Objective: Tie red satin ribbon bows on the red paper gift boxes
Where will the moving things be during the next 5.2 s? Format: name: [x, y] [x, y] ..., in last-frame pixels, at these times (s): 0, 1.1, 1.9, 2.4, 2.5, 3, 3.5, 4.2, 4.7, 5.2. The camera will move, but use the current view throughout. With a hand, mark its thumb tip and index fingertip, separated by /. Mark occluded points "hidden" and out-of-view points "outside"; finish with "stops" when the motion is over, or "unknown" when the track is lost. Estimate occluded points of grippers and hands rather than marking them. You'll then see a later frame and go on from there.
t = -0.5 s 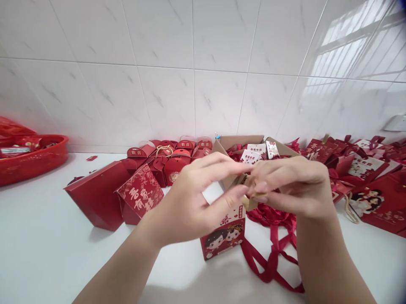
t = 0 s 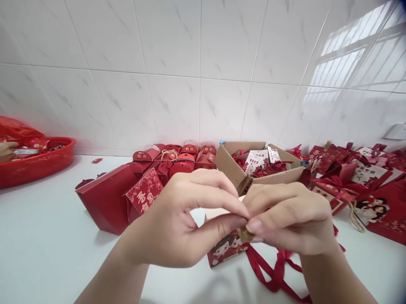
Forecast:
pink and red gift box with cartoon couple: [225, 243] [224, 220] [220, 220] [220, 215] [222, 218] [223, 213] [221, 230] [219, 222] [221, 219] [216, 215]
gold handle strap: [245, 234] [245, 215] [234, 202] [241, 210] [240, 210] [219, 178] [210, 182] [223, 196] [221, 189] [230, 201]
left hand: [241, 220]/[256, 228] [212, 200]/[222, 185] [220, 196]/[213, 202] [230, 199]/[217, 188] [230, 194]/[217, 182] [208, 182]/[200, 187] unknown
right hand: [260, 237]/[251, 238] [240, 211]/[231, 219] [229, 195]/[225, 196] [225, 188]/[226, 187] [225, 186]/[227, 185] [231, 182]/[233, 179] [232, 207]/[231, 205] [239, 203]/[237, 210] [242, 199]/[240, 203] [249, 197]/[241, 203]

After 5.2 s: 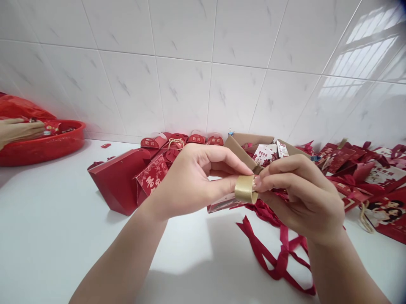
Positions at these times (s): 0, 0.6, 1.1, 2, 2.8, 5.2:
pink and red gift box with cartoon couple: [228, 201] [229, 204] [230, 209] [249, 191] [248, 194] [337, 162]
gold handle strap: [245, 188] [246, 188] [253, 199] [232, 191] [230, 190] [341, 138]
left hand: [254, 186]/[257, 179] [257, 185]/[254, 179] [259, 200]/[265, 189] [240, 181]/[261, 186] [250, 185]/[267, 185] [131, 194]/[130, 172]
right hand: [264, 185]/[258, 190] [266, 187]/[259, 193] [270, 182]/[265, 190] [262, 179]/[260, 174] [261, 180]/[271, 191] unknown

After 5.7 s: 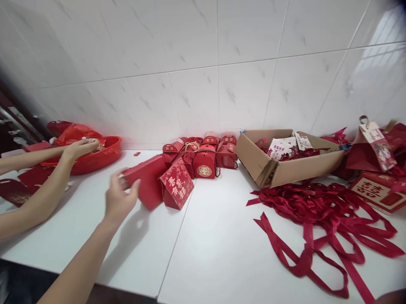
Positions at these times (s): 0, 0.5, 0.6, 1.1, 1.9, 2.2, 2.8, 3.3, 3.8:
plain red gift box: [146, 181] [219, 187] [242, 189] [255, 191] [244, 191] [239, 193] [236, 194] [240, 194] [240, 194]
white printed wedding card: [279, 149] [279, 149] [279, 149] [280, 153] [317, 134] [251, 182] [240, 186] stops

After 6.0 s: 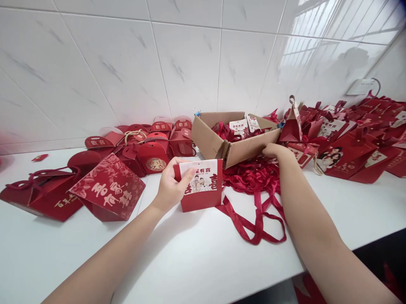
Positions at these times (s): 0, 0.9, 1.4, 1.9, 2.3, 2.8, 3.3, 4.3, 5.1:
plain red gift box: [200, 186] [199, 186] [194, 196] [178, 193] [178, 193] [178, 193] [191, 198] [199, 193] [194, 196]
white printed wedding card: [200, 177] [200, 177] [197, 181] [179, 190] [179, 190] [179, 190] [193, 182] [200, 179] [195, 181]
dark red handle strap: hidden [264, 146] [215, 189] [202, 192] [200, 204] [197, 205] [206, 190] [216, 171] [210, 208]
left hand: [198, 168]/[189, 169] [195, 169]/[186, 170] [194, 173]/[188, 177] [191, 181]/[196, 192] [199, 191]/[199, 197] [192, 189]/[200, 198] [193, 170]/[199, 167] [198, 172]/[199, 167] [200, 174]/[198, 176]
right hand: [259, 156]/[261, 157] [265, 138]/[259, 136] [231, 178]/[231, 179] [215, 184]/[207, 199] [206, 195]/[198, 210] [205, 192]/[199, 207] [208, 185]/[203, 196] [223, 155]/[222, 152] [213, 204]/[212, 222]

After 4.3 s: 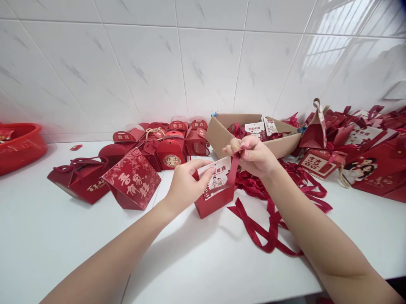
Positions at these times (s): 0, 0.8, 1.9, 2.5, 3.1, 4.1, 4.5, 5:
plain red gift box: [214, 191] [210, 193] [211, 193] [211, 193] [212, 193] [195, 214] [191, 207] [191, 199]
white printed wedding card: [216, 177] [211, 179] [210, 181] [210, 181] [211, 179] [195, 203] [191, 202] [191, 197]
dark red handle strap: [233, 171] [224, 207] [222, 177] [216, 169] [212, 166] [176, 158] [184, 172] [191, 173]
left hand: [214, 170]/[214, 166] [216, 172]/[213, 174] [213, 172]/[213, 177] [213, 177]/[212, 176] [217, 176]/[199, 173] [168, 145]/[157, 122] [181, 170]/[193, 157] [198, 168]/[204, 163]
right hand: [242, 155]/[241, 152] [227, 204]/[225, 221] [220, 172]/[214, 177] [217, 168]/[219, 163] [212, 168]/[212, 155] [201, 186]/[201, 174] [211, 188]/[218, 187] [212, 185]/[225, 185]

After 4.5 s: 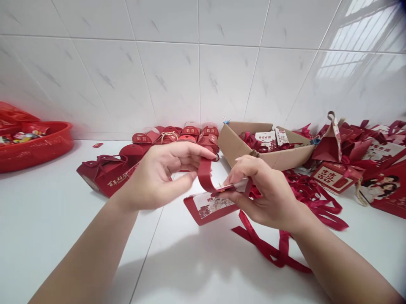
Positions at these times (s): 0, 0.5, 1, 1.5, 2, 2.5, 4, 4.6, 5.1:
plain red gift box: [214, 204] [214, 197] [214, 203] [220, 190] [216, 196] [218, 195] [218, 194] [232, 187] [402, 179]
white printed wedding card: [213, 200] [214, 195] [214, 199] [218, 191] [217, 186] [218, 185] [218, 185] [233, 175] outside
dark red handle strap: [205, 173] [211, 174] [209, 176] [208, 186] [215, 160] [215, 161] [213, 163] [231, 149] outside
left hand: [202, 171]/[214, 160] [217, 171]/[223, 166] [218, 174]/[223, 170] [213, 191]/[223, 179] [219, 171]/[218, 163] [221, 171]/[219, 163] [219, 173]/[215, 161] [217, 180]/[205, 155] [191, 194]/[192, 182]
right hand: [227, 190]/[237, 189] [230, 188]/[244, 187] [229, 190]/[243, 188] [238, 182]/[238, 191] [222, 170]/[222, 160] [221, 170]/[224, 171] [222, 172]/[230, 174] [238, 160]/[250, 164] outside

